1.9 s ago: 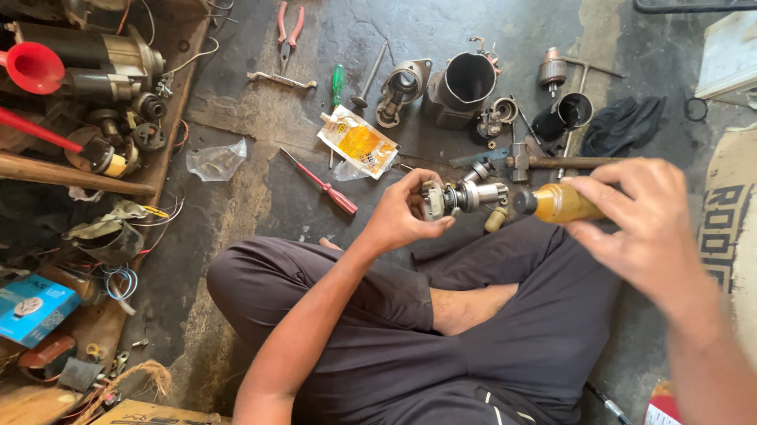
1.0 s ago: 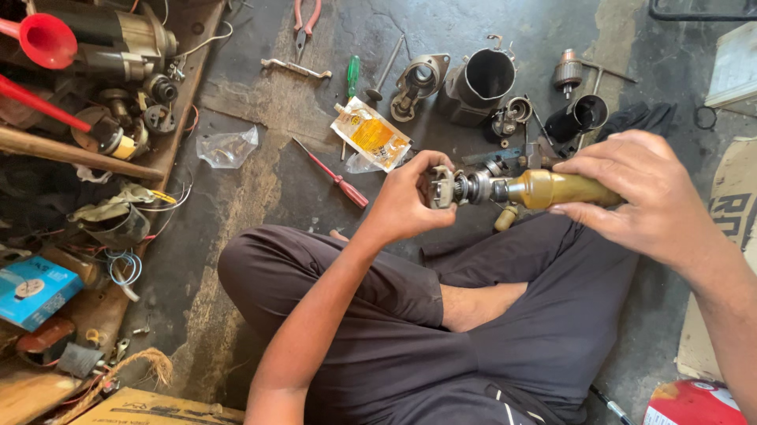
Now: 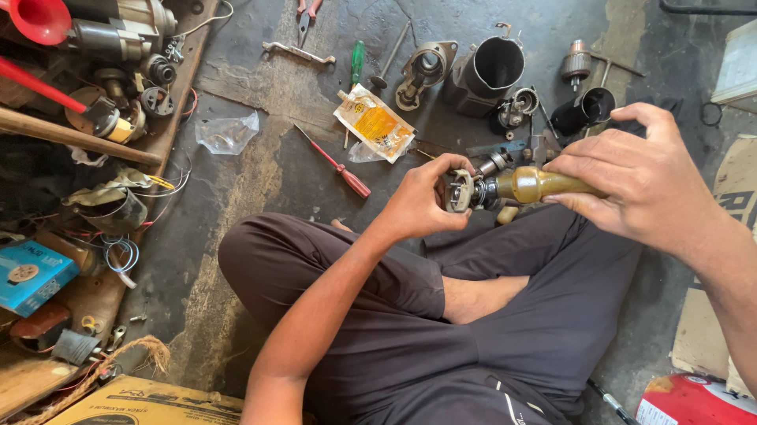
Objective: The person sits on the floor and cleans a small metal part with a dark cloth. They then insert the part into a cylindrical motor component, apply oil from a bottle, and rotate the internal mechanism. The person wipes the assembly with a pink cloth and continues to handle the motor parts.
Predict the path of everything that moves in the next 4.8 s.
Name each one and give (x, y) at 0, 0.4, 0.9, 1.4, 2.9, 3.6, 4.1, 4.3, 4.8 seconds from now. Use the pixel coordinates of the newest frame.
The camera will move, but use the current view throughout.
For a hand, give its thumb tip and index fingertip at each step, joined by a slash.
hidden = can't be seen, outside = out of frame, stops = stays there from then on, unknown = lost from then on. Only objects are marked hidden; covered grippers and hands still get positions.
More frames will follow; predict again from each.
metal starter drive gear assembly: (468, 191) (470, 191) (465, 181) (464, 139) (523, 186) (497, 163) (491, 151) (494, 156) (507, 181)
small yellow oil bottle: (542, 184) (541, 186) (530, 188) (451, 200) hidden hidden hidden hidden hidden
wooden-handled hammer: (604, 159) (604, 159) (604, 159) (604, 159) (604, 159) (604, 159) (588, 168) (581, 167) (607, 172)
dark cloth rag: (662, 109) (662, 109) (662, 109) (662, 109) (662, 109) (644, 132) (634, 136) (638, 128) (660, 147)
left hand: (467, 216)/(470, 173) (467, 215)/(471, 171) (459, 202)/(461, 150) (460, 166)/(472, 109) (558, 217)/(549, 143) (519, 187)/(506, 123) (513, 176)/(497, 114) (519, 181)/(496, 116) (529, 212)/(516, 149)
right hand: (560, 203)/(554, 166) (556, 204)/(554, 164) (508, 208)/(526, 185) (440, 211)/(448, 183) (507, 216)/(525, 173) (615, 152)/(630, 155) (617, 160)/(628, 166) (620, 148)/(639, 151) (502, 247)/(505, 188)

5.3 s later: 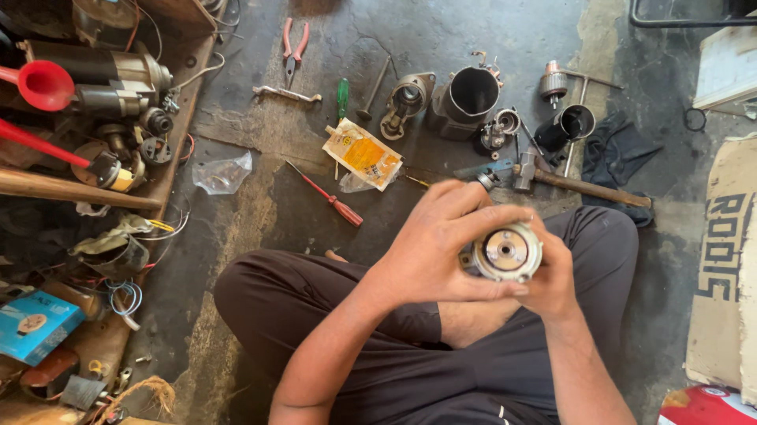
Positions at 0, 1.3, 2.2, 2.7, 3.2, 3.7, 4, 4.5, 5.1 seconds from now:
metal starter drive gear assembly: (506, 251) (488, 241) (498, 243) (486, 239) (478, 235) (491, 240) (492, 245) (489, 252) (484, 250)
left hand: (515, 292)/(523, 213) (476, 235)/(467, 225) (524, 286)/(519, 211) (513, 282)/(506, 216) (499, 289)/(500, 200) (493, 283)/(500, 205) (509, 300)/(508, 210) (513, 297)/(499, 220) (505, 295)/(489, 223)
right hand: (490, 269)/(500, 232) (477, 261)/(506, 224) (492, 262)/(508, 221) (472, 273)/(495, 231) (470, 277)/(492, 226) (481, 279)/(506, 232) (478, 283)/(503, 237) stops

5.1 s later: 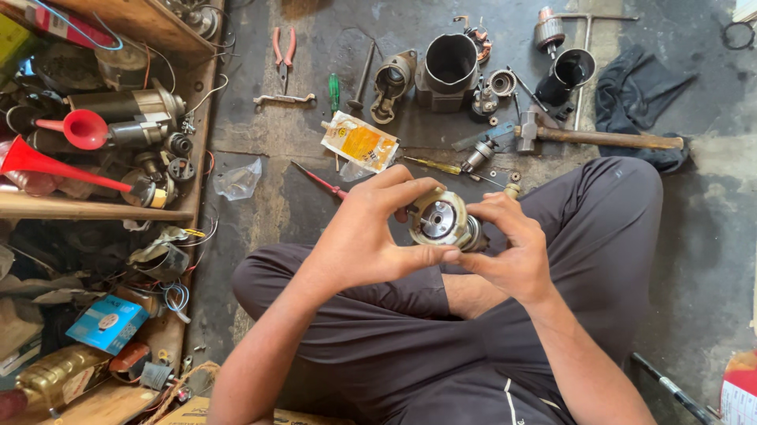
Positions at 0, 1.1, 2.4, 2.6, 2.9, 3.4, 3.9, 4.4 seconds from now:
metal starter drive gear assembly: (442, 221) (444, 228) (434, 228) (432, 219) (391, 188) (409, 194) (411, 195) (411, 199)
small yellow oil bottle: hidden hidden (428, 194) (428, 194) (428, 194) (464, 157) (420, 173) (416, 178)
left hand: (450, 262)/(436, 193) (450, 266)/(436, 192) (441, 258)/(425, 196) (427, 235)/(417, 191) (381, 196)/(368, 170) (404, 212)/(391, 173) (406, 214)/(396, 173) (411, 216)/(402, 176)
right hand: (447, 257)/(466, 212) (450, 269)/(466, 221) (447, 265)/(458, 216) (465, 252)/(464, 208) (453, 221)/(462, 193) (479, 173)/(475, 144) (459, 154)/(446, 138) (457, 156)/(446, 142)

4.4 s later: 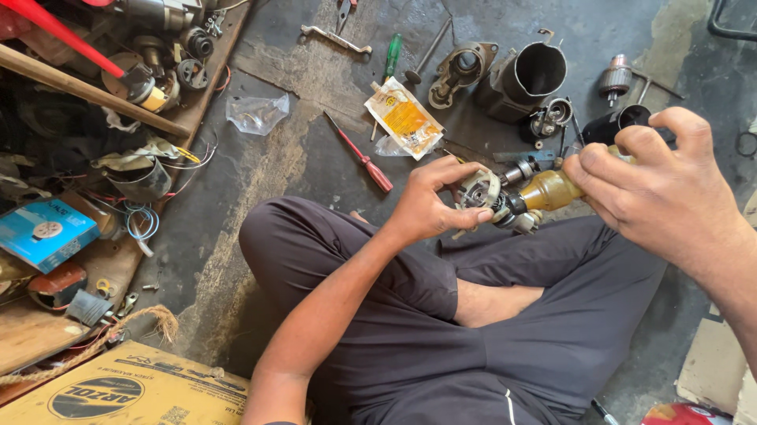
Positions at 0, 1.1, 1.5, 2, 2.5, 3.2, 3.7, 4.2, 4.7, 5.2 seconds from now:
metal starter drive gear assembly: (487, 198) (484, 193) (515, 152) (555, 174) (549, 191) (566, 198) (558, 203) (540, 207) (538, 215) (530, 219)
small yellow oil bottle: (556, 188) (546, 184) (480, 200) hidden hidden hidden hidden hidden hidden hidden
left hand: (484, 216)/(483, 171) (485, 213)/(482, 165) (511, 180)/(520, 122) (550, 205)/(572, 142) (546, 211)/(579, 162) (560, 226)/(595, 168) (548, 230)/(582, 169) (537, 239)/(561, 177) (532, 246)/(564, 181) (522, 249)/(555, 187)
right hand: (583, 175)/(579, 158) (516, 199)/(529, 184) (465, 206)/(472, 190) (556, 207)/(560, 195) (535, 244)/(549, 198) (542, 240)/(565, 198) (530, 241)/(566, 204) (520, 245)/(556, 211) (515, 251)/(549, 216) (512, 259)/(542, 216)

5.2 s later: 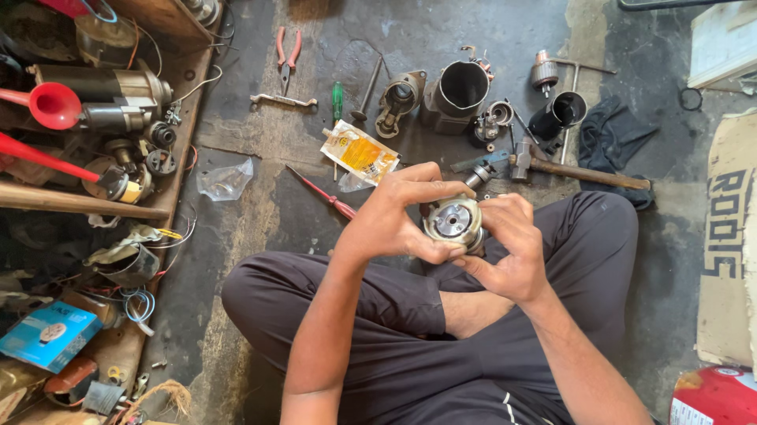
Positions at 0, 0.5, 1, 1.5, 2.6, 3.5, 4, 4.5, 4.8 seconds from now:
left hand: (451, 251)/(465, 190) (449, 248)/(463, 190) (457, 250)/(469, 190) (453, 254)/(462, 193) (452, 260)/(462, 198) (450, 255)/(458, 196) (438, 262)/(448, 196) (447, 268)/(460, 203) (442, 264)/(458, 202)
right hand: (449, 262)/(467, 217) (451, 261)/(473, 215) (457, 262)/(473, 216) (455, 264)/(473, 217) (452, 268)/(472, 220) (451, 265)/(464, 219) (445, 272)/(460, 222) (452, 274)/(459, 227) (461, 273)/(458, 226)

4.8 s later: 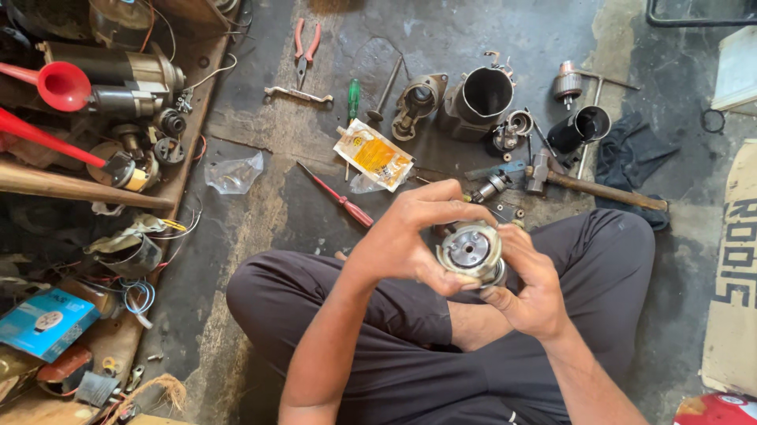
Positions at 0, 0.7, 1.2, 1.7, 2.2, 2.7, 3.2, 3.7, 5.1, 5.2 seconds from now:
metal starter drive gear assembly: (471, 250) (469, 243) (502, 249) (459, 266) (324, 191) (308, 181) (318, 187) (323, 189) (333, 188) (335, 187)
yellow and white grease packet: (374, 155) (374, 155) (374, 155) (374, 155) (356, 148) (367, 190) (378, 184) (382, 181) (377, 175) (377, 175)
left hand: (463, 282)/(485, 219) (465, 273)/(479, 214) (480, 278)/(494, 202) (465, 292)/(465, 238) (349, 199)/(315, 166) (331, 183)/(295, 159) (342, 191)/(306, 165) (347, 194)/(310, 169) (357, 193)/(322, 167) (358, 192)/(323, 165)
right hand: (483, 292)/(479, 242) (475, 289)/(486, 240) (540, 273)/(490, 244) (472, 276)/(458, 255) (370, 169)/(384, 148) (384, 196)/(396, 177) (367, 229)/(377, 187) (367, 233)/(372, 180) (368, 188)/(383, 166) (366, 190)/(381, 168)

